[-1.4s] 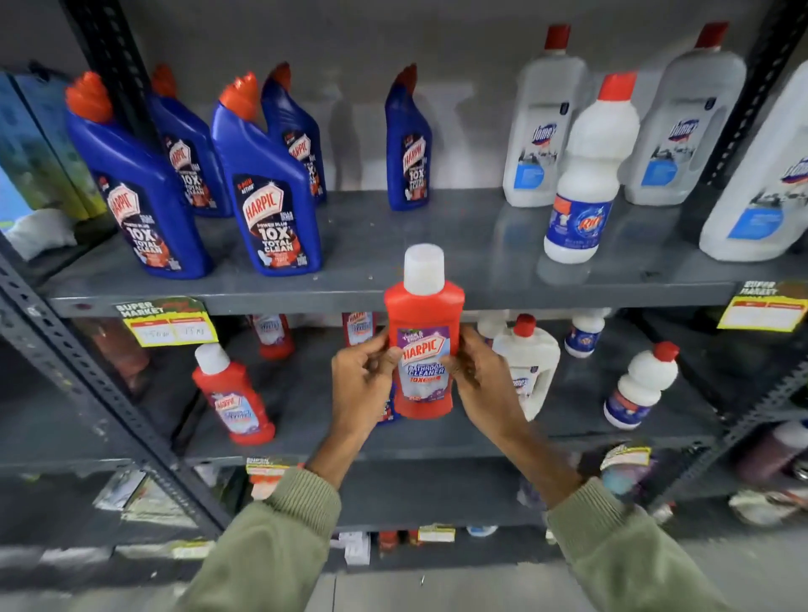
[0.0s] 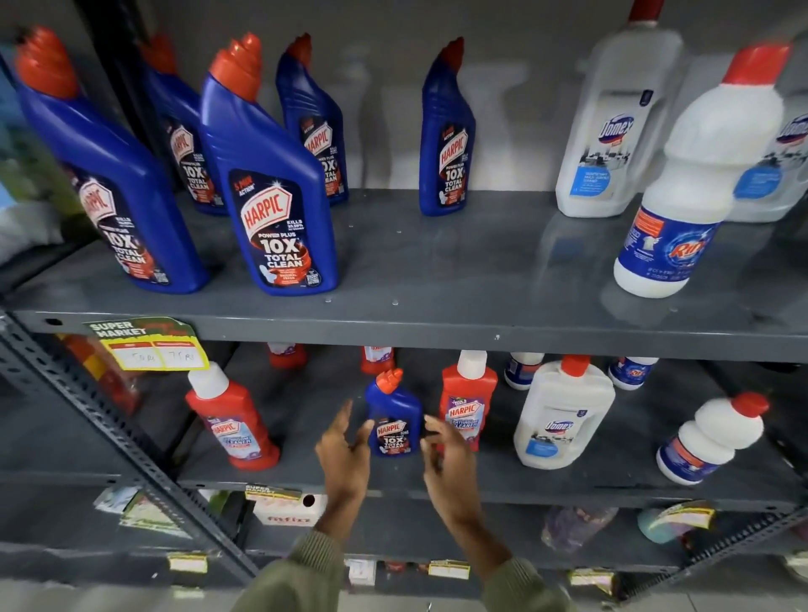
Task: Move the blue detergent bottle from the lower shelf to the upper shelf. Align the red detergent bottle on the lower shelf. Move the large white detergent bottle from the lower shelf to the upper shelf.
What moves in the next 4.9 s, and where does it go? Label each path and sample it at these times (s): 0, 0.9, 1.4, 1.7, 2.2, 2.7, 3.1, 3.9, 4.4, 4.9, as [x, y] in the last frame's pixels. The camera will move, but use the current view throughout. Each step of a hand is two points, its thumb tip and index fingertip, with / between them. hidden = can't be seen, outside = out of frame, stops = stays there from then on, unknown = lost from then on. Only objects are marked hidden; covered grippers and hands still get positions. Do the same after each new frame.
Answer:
red Harpic bottle with white cap: [467, 404] [467, 404] [467, 404] [467, 404] [467, 404] [451, 410] [366, 414] [392, 413] stops
blue Harpic bottle with orange cap: [394, 419] [407, 320] [460, 181] [438, 202] [438, 195] stops
large white Domex bottle: [563, 414] [563, 414] [563, 414] [563, 414] [563, 414] [563, 414] [563, 414] [563, 414] [596, 434] outside
left hand: [372, 423]/[354, 400] [369, 326]/[377, 292] [432, 167]/[431, 188] [410, 184]/[413, 182] [440, 383]/[433, 375] [426, 411]/[432, 404] [343, 411]/[349, 409] [518, 435]/[496, 405] [579, 434]/[565, 410] outside
right hand: [422, 443]/[425, 414] [463, 330]/[461, 289] [501, 182]/[499, 172] [467, 197]/[479, 182] [509, 381]/[501, 373] [471, 405]/[471, 397] [383, 406]/[384, 395] [585, 401]/[582, 394] [608, 423]/[600, 410] outside

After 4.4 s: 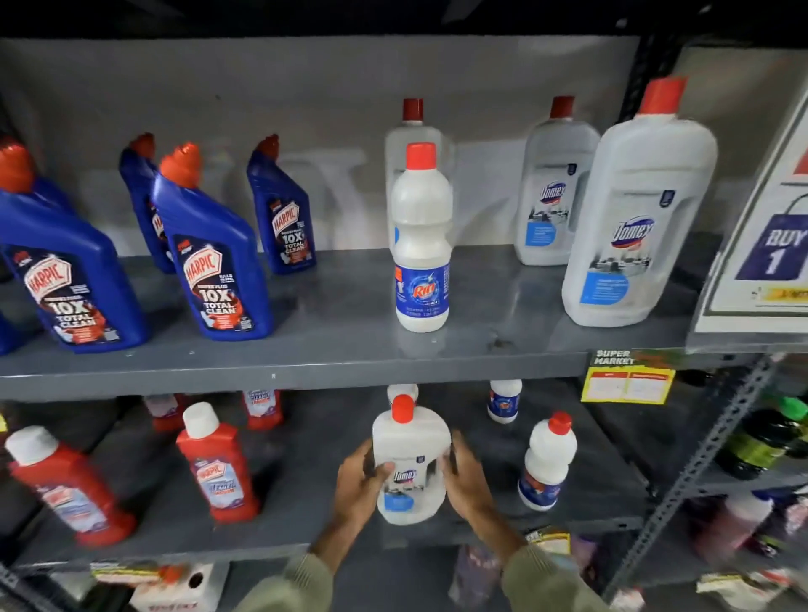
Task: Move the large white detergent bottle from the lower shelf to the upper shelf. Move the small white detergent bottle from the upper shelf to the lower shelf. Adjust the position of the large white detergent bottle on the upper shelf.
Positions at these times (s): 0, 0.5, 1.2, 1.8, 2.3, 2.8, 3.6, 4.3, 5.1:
large white Domex bottle: [409, 463] [474, 405] [525, 229] [522, 227] [520, 220] stops
small white Rin bottle with red cap: [422, 242] [422, 242] [422, 242] [422, 242] [419, 248] [384, 313] [418, 451] [416, 461] [426, 472]
left hand: [395, 465]/[392, 443] [439, 403]/[439, 336] [497, 201]/[495, 171] [492, 195]/[473, 157] [438, 259]/[408, 227] [414, 350]/[387, 300] [435, 477]/[421, 455] [430, 483]/[415, 462] [462, 279]/[427, 234]
right hand: [440, 453]/[435, 441] [541, 396]/[526, 351] [572, 211]/[563, 196] [564, 210]/[568, 190] [396, 143]/[425, 125] [368, 209]/[378, 209] [423, 424]/[422, 418] [415, 429]/[412, 418] [585, 233]/[583, 219]

